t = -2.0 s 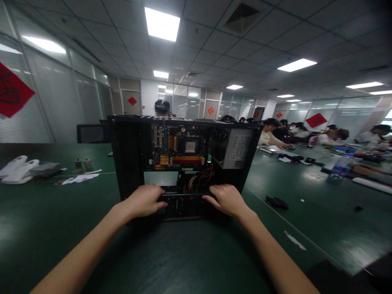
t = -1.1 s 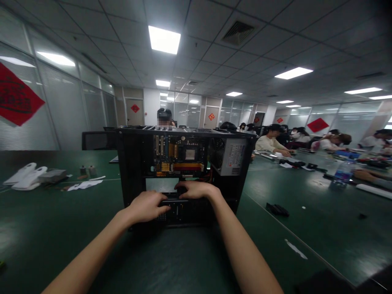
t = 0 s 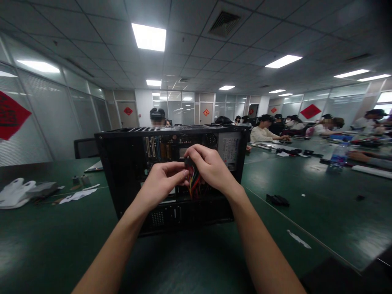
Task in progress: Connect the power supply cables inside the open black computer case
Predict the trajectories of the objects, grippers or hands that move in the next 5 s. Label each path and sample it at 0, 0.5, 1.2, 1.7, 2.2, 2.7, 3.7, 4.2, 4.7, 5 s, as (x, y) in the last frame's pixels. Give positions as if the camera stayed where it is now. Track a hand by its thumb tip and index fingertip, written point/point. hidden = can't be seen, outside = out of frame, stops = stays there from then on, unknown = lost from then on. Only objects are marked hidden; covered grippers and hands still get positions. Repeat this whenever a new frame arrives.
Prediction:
multicolored power cable bundle with connector: (193, 177) (192, 179) (196, 181) (186, 175) (177, 181) (183, 184) stops
left hand: (192, 173)/(193, 169) (190, 172)/(191, 176) (192, 176)/(195, 173) (178, 166)/(177, 163) (166, 165)/(172, 161) (176, 180)/(180, 176) stops
right hand: (188, 149)/(185, 159) (184, 154)/(185, 163) (185, 155)/(191, 168) (194, 153)/(186, 149) (182, 169)/(179, 168) (189, 180)/(187, 178) (187, 182)/(188, 180) stops

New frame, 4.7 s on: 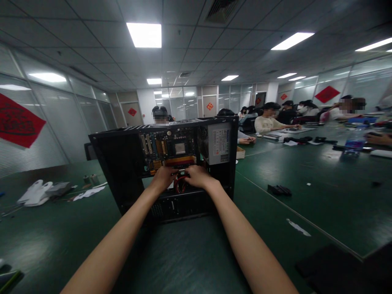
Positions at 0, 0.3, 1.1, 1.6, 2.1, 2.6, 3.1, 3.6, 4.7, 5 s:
multicolored power cable bundle with connector: (180, 180) (180, 181) (180, 180) (178, 181) (180, 180) (181, 179) (182, 179) (180, 178) (177, 190) (177, 190)
left hand: (176, 175)/(180, 172) (176, 175)/(180, 172) (176, 173)/(180, 174) (183, 174)/(177, 185) (180, 182)/(178, 186) (182, 181)/(179, 185) (183, 177)/(178, 180) (178, 173)/(179, 173) (169, 202)/(161, 203) (166, 203)/(160, 204)
right hand: (185, 178)/(186, 176) (185, 179)/(186, 177) (185, 173)/(180, 171) (185, 170)/(181, 167) (189, 174)/(182, 174) (190, 172)/(187, 170) (189, 171)/(188, 172) (190, 172)/(189, 173) (196, 196)/(209, 192) (195, 196)/(208, 194)

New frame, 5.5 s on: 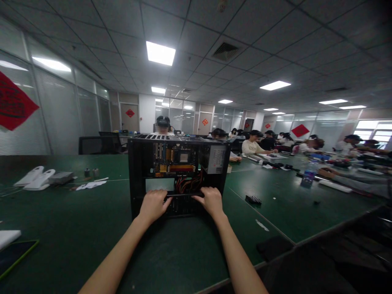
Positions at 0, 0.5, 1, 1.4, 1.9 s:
left hand: (171, 197)/(166, 199) (176, 206)/(171, 192) (177, 207)/(172, 193) (166, 206)/(166, 196) (162, 205)/(161, 198)
right hand: (194, 196)/(203, 195) (195, 196)/(201, 194) (194, 198)/(201, 196) (194, 202)/(201, 197) (201, 200)/(201, 194)

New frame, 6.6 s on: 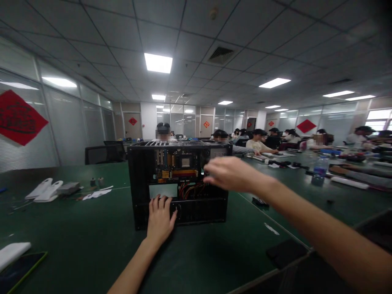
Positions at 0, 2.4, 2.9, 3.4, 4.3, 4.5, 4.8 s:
black computer case: (180, 186) (169, 202) (173, 200) (177, 197) (176, 181) stops
multicolored power cable bundle with connector: (189, 191) (189, 191) (189, 191) (189, 191) (189, 191) (189, 191) (175, 189)
right hand: (203, 188)/(207, 181) (117, 262)/(116, 249) unknown

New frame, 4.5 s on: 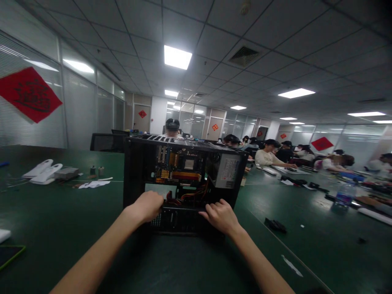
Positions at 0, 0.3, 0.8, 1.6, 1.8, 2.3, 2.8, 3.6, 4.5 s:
multicolored power cable bundle with connector: (183, 198) (180, 201) (176, 196) (193, 180) (192, 179) (190, 184) (193, 179) (188, 181) (190, 183)
left hand: (161, 210)/(160, 212) (161, 214)/(162, 217) (172, 207)/(175, 187) (191, 193)/(193, 169) (190, 193)/(193, 167) (183, 195)/(190, 176) (188, 194)/(190, 165) (180, 192)/(187, 169) (181, 191)/(187, 171)
right hand: (201, 211)/(208, 213) (181, 208)/(187, 203) (172, 191)/(173, 193) (192, 185)/(189, 180) (192, 184)/(190, 181) (184, 186)/(181, 188) (187, 184)/(182, 175) (181, 186)/(177, 177) (181, 184)/(178, 179)

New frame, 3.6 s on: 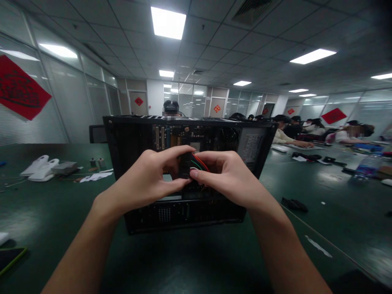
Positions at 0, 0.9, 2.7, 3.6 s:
multicolored power cable bundle with connector: (197, 166) (200, 169) (192, 181) (191, 183)
right hand: (189, 173)/(182, 162) (188, 170)/(184, 164) (199, 175)/(198, 173) (199, 177)/(198, 175)

